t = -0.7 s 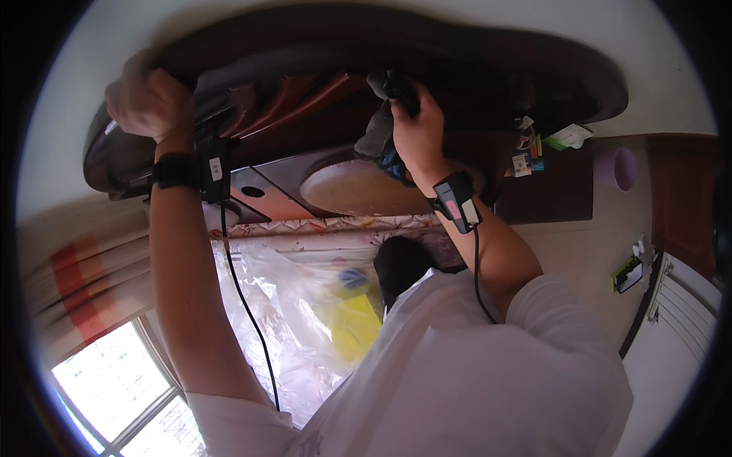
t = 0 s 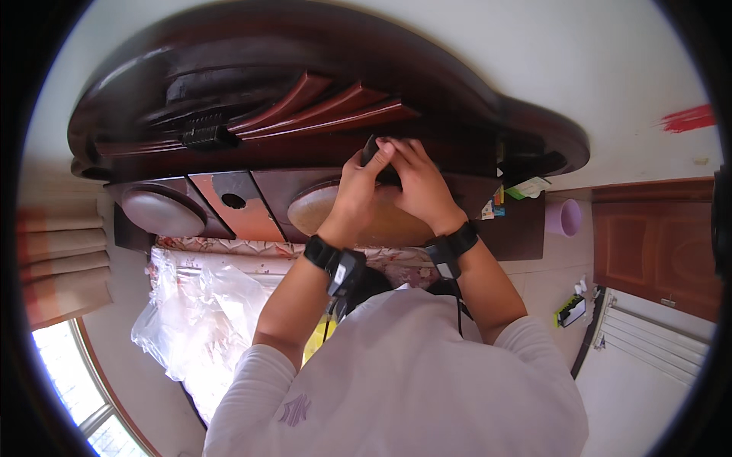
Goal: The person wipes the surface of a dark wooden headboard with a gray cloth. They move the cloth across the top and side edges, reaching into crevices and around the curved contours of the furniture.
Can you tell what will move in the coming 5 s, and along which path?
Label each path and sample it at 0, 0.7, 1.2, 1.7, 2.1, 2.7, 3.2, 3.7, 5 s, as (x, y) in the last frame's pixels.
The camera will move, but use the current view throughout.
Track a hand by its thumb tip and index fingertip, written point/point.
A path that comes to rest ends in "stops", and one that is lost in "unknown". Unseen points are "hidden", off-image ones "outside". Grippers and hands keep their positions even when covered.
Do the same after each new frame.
gray cloth: (372, 154) (420, 134) (412, 138) (353, 144) (280, 148) (274, 146) (293, 146) (366, 144) (275, 153)
left hand: (385, 147)/(382, 145) (403, 136)/(401, 132) (380, 136)/(378, 129) (323, 140)/(325, 134) (255, 144)/(264, 136) (263, 154)/(265, 146) (292, 159)/(292, 154) (355, 159)/(358, 141) (256, 171)/(252, 155)
right hand: (397, 183)/(388, 138) (449, 132)/(451, 129) (424, 138)/(433, 127) (355, 143)/(365, 132) (298, 154)/(298, 153) (287, 144)/(285, 141) (316, 142)/(315, 139) (392, 147)/(395, 141) (289, 161)/(306, 157)

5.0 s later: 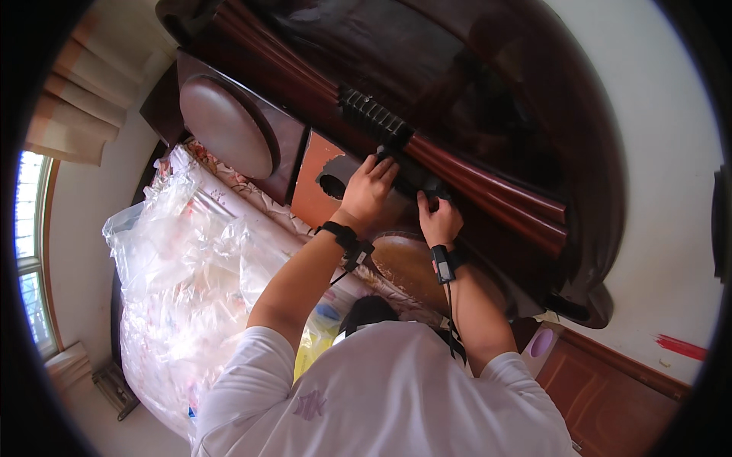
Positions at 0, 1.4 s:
gray cloth: (412, 177) (381, 158)
left hand: (384, 180)/(394, 164) (361, 135)/(355, 131)
right hand: (416, 193)/(429, 198) (391, 198)/(401, 188)

